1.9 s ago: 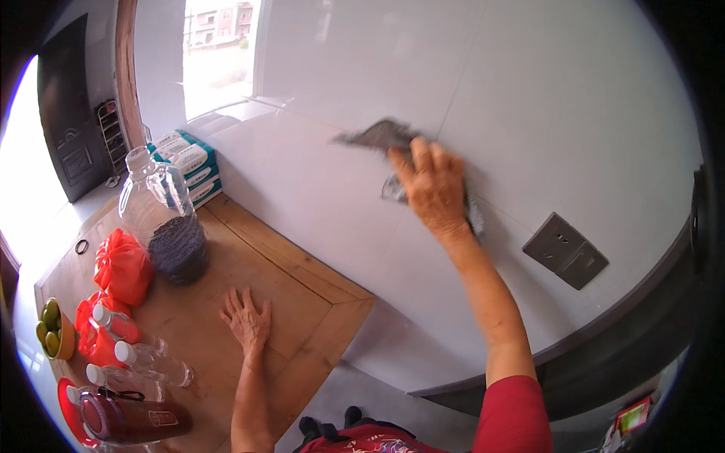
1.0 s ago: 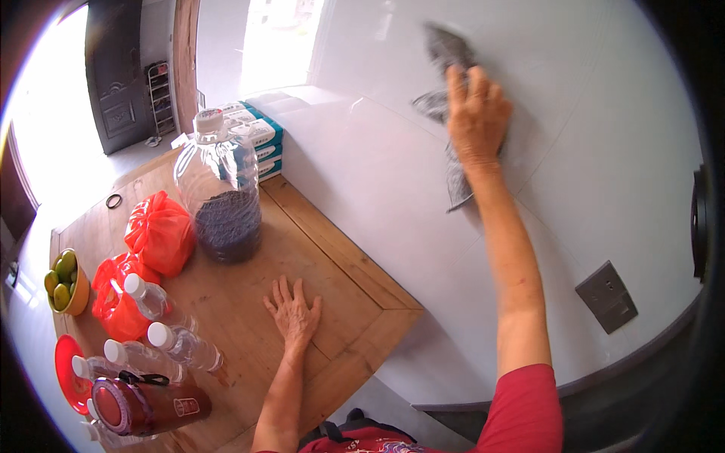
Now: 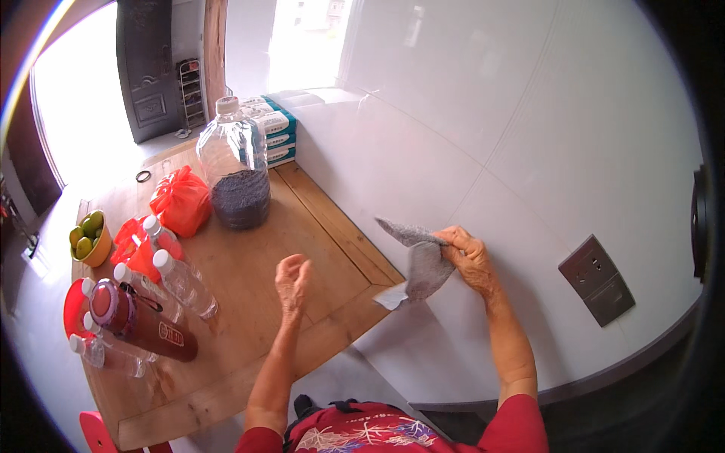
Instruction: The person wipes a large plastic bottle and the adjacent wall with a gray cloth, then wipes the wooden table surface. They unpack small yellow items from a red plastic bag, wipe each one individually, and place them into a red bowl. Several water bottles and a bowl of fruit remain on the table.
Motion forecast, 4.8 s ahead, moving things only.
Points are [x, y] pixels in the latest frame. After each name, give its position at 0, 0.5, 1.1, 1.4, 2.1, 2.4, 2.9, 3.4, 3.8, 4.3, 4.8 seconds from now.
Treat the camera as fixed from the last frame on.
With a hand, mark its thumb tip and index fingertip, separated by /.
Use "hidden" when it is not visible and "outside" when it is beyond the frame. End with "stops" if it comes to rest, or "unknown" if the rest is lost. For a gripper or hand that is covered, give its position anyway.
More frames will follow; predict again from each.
gray cloth: [421, 258] [408, 298] [429, 221] [402, 157] [310, 162] [304, 175] [370, 149] [391, 234] [329, 204] [415, 233] [407, 182]
left hand: [307, 264]/[302, 258] [408, 282]/[419, 264] [455, 235]/[450, 225] [419, 175]/[416, 163] [317, 148]/[310, 145] [305, 167]/[308, 167] [396, 159]/[394, 143] [402, 239]/[402, 231] [327, 196]/[334, 189] [436, 246]/[433, 231] [424, 178]/[414, 160]
right hand: [441, 249]/[430, 237] [414, 287]/[402, 269] [498, 240]/[498, 228] [496, 243]/[499, 235] [492, 242]/[497, 233] [491, 245]/[498, 238] [488, 248]/[496, 244] [488, 250]/[495, 246] [489, 251]/[496, 249] [494, 257]/[496, 250] [493, 251]/[496, 250]

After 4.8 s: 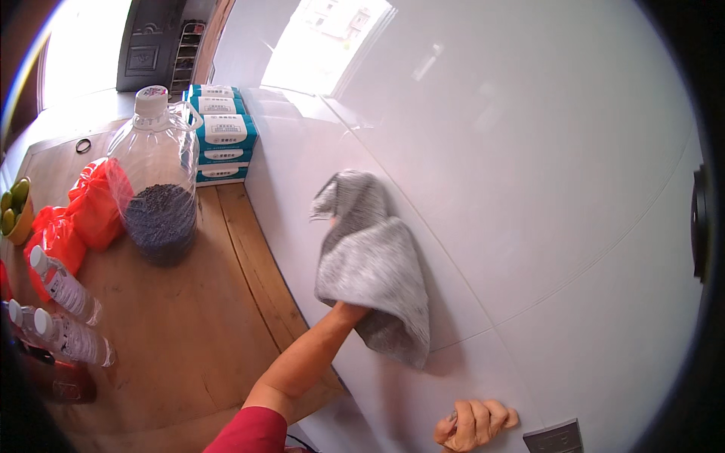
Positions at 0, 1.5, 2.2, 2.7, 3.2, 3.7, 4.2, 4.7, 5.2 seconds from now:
gray cloth: [372, 260] [431, 389] [465, 388] [423, 376] [411, 376] [472, 447] outside outside [398, 403]
left hand: [395, 262]/[388, 233] [435, 407]/[440, 388] [479, 409]/[487, 388] [447, 393]/[450, 371] [440, 399]/[439, 377] outside/[493, 447] outside outside/[501, 449] [427, 408]/[423, 381]
right hand: [458, 414]/[461, 404] [437, 452]/[441, 443] outside outside outside outside outside outside outside

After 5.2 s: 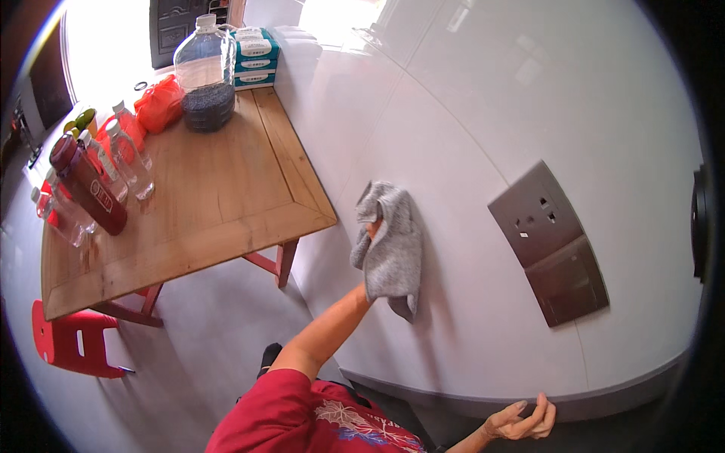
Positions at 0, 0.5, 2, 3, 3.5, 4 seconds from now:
gray cloth: [390, 243] [344, 213] [363, 265] [453, 370] [637, 363] [501, 380]
left hand: [421, 256]/[415, 221] [366, 200]/[352, 183] [377, 249]/[366, 237] [468, 387]/[479, 365] unknown
right hand: [525, 403]/[546, 394] [525, 394]/[548, 391] [506, 398]/[511, 391] [493, 434]/[506, 422] outside/[491, 450] [455, 441]/[457, 440]

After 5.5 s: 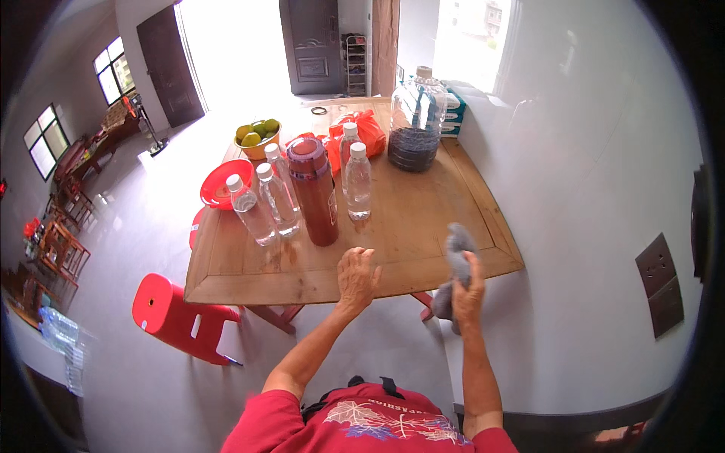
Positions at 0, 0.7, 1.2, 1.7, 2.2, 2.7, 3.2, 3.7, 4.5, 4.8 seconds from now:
gray cloth: [457, 272] [405, 214] [403, 192] [450, 256] [450, 212] [440, 204] [477, 255] [476, 255] [368, 270] [379, 264]
small clear bottle with white label: [358, 183] [358, 183] [353, 188] [403, 161] [412, 149] stops
small clear bottle with white cap: [350, 145] [350, 145] [350, 145] [350, 145] [350, 145] [362, 159] [445, 158] [441, 149] [436, 143] [436, 143]
left hand: [376, 269]/[371, 249] [373, 258]/[356, 231] [373, 203]/[335, 191] [412, 182]/[391, 161] [398, 176]/[363, 157] [373, 169]/[345, 153] [450, 176]/[432, 150] [453, 165]/[436, 142] [329, 222]/[285, 216] [347, 220]/[309, 206]
right hand: [457, 282]/[465, 253] [403, 224]/[398, 206] [401, 205]/[394, 187] [445, 272]/[439, 247] [435, 220]/[443, 201] [428, 213]/[431, 197] [462, 267]/[469, 247] [464, 268]/[468, 247] [352, 295]/[340, 278] [367, 285]/[360, 264]

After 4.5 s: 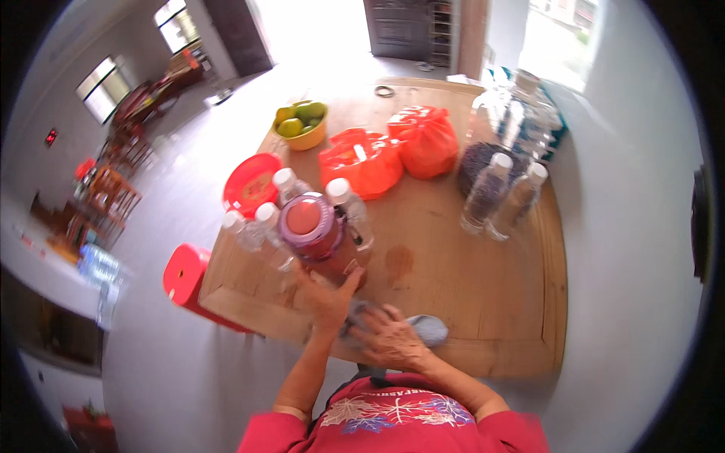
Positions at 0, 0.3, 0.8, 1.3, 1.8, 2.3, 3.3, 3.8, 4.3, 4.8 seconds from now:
gray cloth: [391, 326] [405, 322] [516, 335] [519, 328] [426, 289] [444, 327] [442, 321] [440, 319] [440, 320] [417, 311]
dark red flask with purple lid: [322, 240] [345, 244] [523, 225] [534, 222] stops
small clear bottle with white label: [352, 214] [352, 214] [352, 214] [352, 214] [341, 211] [471, 225] [485, 224] stops
small clear bottle with red label: [291, 188] [291, 188] [291, 188] [291, 188] [291, 188] [291, 188] [302, 210] [396, 189] [458, 175] [462, 174]
left hand: [354, 272]/[301, 255] [375, 276]/[331, 249] [515, 263]/[498, 217] [510, 268]/[483, 229] [369, 218]/[323, 203] [483, 242]/[457, 206] [297, 192]/[281, 171] [408, 170]/[401, 157] [478, 158]/[476, 138] [354, 281]/[328, 263]
right hand: [365, 349]/[356, 329] [385, 340]/[383, 318] [497, 343]/[512, 323] [497, 340]/[509, 318] [413, 311]/[410, 285] [418, 334]/[419, 310] [425, 336]/[426, 312] [423, 335]/[426, 312] [423, 336]/[425, 313] [400, 337]/[397, 309]

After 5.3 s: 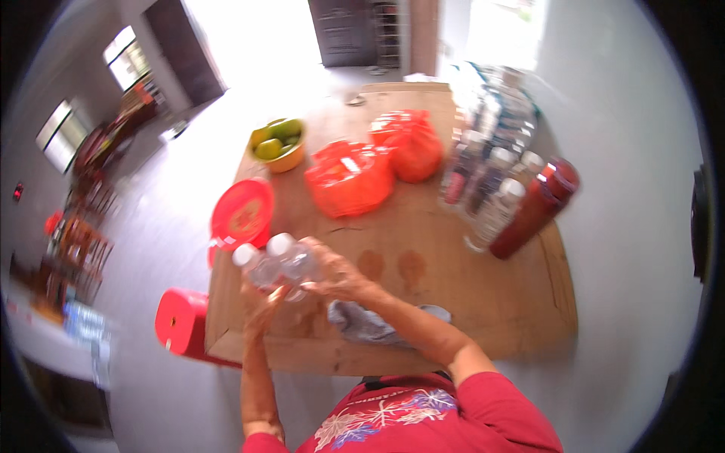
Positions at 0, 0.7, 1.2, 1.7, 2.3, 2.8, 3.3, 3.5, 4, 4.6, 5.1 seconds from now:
gray cloth: [374, 324] [374, 324] [374, 324] [374, 324] [361, 311] [413, 232] [275, 297] [278, 317] [418, 304] [452, 307] [285, 321]
small clear bottle with red label: [296, 259] [521, 282] [547, 250] [546, 237] [553, 238] stops
small clear bottle with red label: [263, 270] [477, 262] [502, 249] [514, 248] stops
left hand: [289, 282]/[266, 260] [485, 285]/[473, 244] [506, 268]/[489, 232] [510, 269]/[488, 240] [310, 305]/[299, 297] [281, 316]/[257, 293] [259, 312]/[232, 290] [245, 309]/[234, 291] [271, 307]/[249, 289] [270, 307]/[249, 291] [260, 320]/[238, 298]
right hand: [304, 288]/[305, 238] [492, 295]/[512, 268] [532, 263]/[546, 234] [543, 253]/[555, 226] [363, 333]/[348, 319] [395, 241]/[399, 224] [261, 317]/[252, 298] [262, 336]/[251, 316] [398, 326]/[403, 299] [431, 330]/[438, 303] [267, 345]/[253, 329]

